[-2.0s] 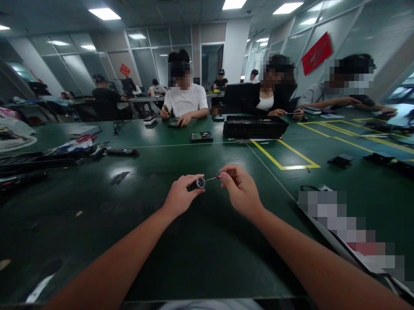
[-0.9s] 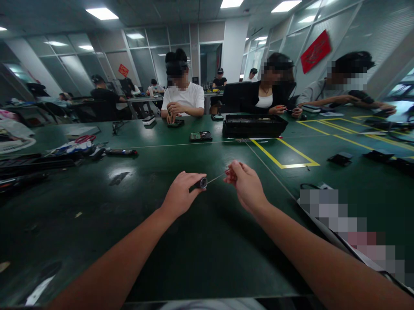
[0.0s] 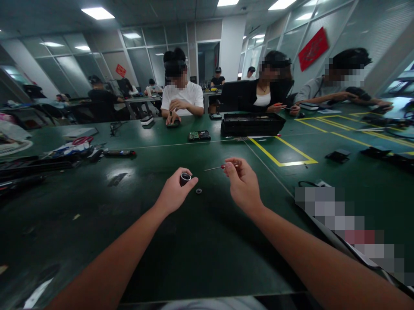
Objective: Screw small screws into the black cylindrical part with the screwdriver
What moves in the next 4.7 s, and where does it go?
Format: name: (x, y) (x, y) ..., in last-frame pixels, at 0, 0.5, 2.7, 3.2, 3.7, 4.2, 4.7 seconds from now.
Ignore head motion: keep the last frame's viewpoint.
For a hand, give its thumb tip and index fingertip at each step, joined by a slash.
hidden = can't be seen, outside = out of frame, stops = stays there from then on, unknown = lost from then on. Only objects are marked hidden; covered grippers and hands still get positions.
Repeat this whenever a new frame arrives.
small red-handled screwdriver: (221, 167) (220, 168) (218, 170) (224, 162) (227, 172) (219, 174) (217, 175)
black cylinder with silver rim: hidden hidden hidden (135, 184) (200, 182) (199, 186) (197, 183)
left hand: (195, 179)/(191, 176) (199, 195)/(199, 191) unknown
right hand: (227, 163)/(224, 162) (226, 163)/(223, 163) (223, 164)/(220, 166) (230, 162)/(226, 158) (234, 162)/(229, 166) (225, 167)/(222, 169) (220, 170)/(219, 172)

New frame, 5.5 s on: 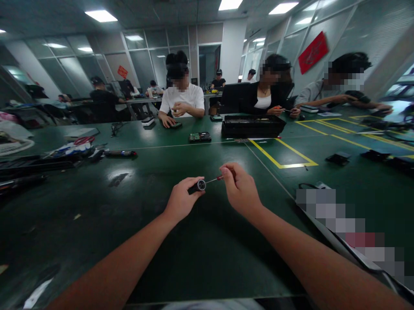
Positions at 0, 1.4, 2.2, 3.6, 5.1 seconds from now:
right hand: (223, 170)/(219, 172) (219, 175)/(217, 170) (225, 166)/(222, 171) (217, 175)/(214, 168) (217, 173)/(217, 175)

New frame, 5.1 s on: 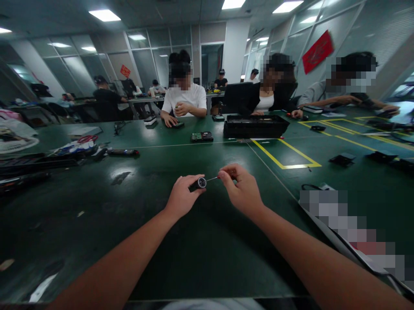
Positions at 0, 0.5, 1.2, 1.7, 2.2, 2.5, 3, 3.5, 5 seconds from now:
right hand: (220, 172)/(219, 174) (222, 173)/(217, 169) (221, 171)/(219, 174) (236, 160)/(231, 168) (225, 165)/(223, 172) (223, 165)/(226, 179) (227, 163)/(231, 181) (227, 163)/(231, 181) (228, 164)/(224, 170)

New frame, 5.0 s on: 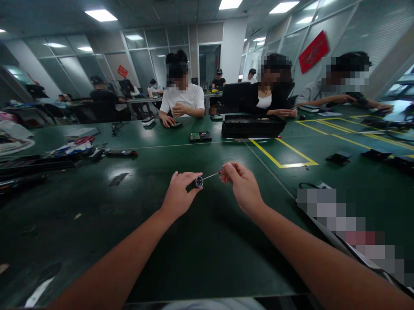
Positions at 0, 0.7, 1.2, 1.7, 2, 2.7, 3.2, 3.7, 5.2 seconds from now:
small red-handled screwdriver: (219, 172) (218, 174) (216, 177) (216, 178) (216, 174) (219, 173) (216, 177) (215, 179) (230, 161)
black cylinder with silver rim: (197, 182) (199, 182) (196, 183) (195, 183) (194, 181) (197, 182) (195, 183) (194, 183) (188, 176)
left hand: (199, 185)/(202, 173) (202, 188)/(204, 175) (201, 189)/(203, 175) (199, 188)/(202, 175) (198, 186)/(200, 174) (200, 187)/(202, 175) (199, 187)/(201, 175) (199, 188)/(201, 176) (193, 179)/(193, 168)
right hand: (226, 164)/(222, 169) (224, 164)/(221, 169) (218, 172)/(217, 175) (220, 169)/(215, 172) (221, 169)/(221, 166) (224, 165)/(220, 168) (218, 174)/(215, 173) (218, 175)/(213, 173) (236, 159)/(233, 157)

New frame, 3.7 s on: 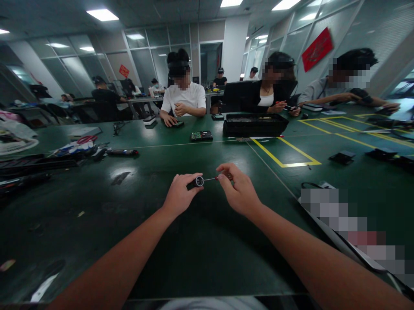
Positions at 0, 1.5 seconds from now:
small red-handled screwdriver: (217, 178) (232, 161)
black cylinder with silver rim: (196, 183) (190, 176)
left hand: (201, 187)/(203, 175) (195, 178)/(194, 168)
right hand: (220, 174)/(215, 172) (238, 158)/(235, 157)

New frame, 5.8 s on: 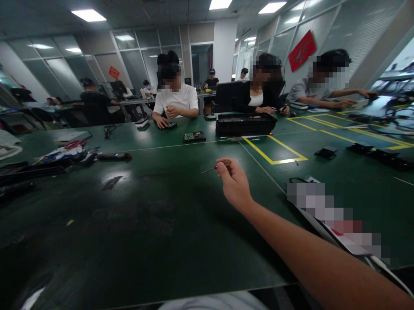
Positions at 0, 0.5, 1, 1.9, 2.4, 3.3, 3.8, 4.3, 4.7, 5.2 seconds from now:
small red-handled screwdriver: (214, 167) (215, 167) (214, 166) (215, 173) (212, 177) (212, 177) (209, 179) (210, 177) (213, 173) (216, 167)
right hand: (219, 164)/(215, 163) (219, 164)/(215, 163) (217, 165)/(215, 161) (221, 166)/(217, 168) (215, 172)/(213, 173) (213, 174)/(208, 169) (212, 174)/(207, 166) (212, 170)/(209, 170) (218, 164)/(215, 168) (223, 162)/(220, 163)

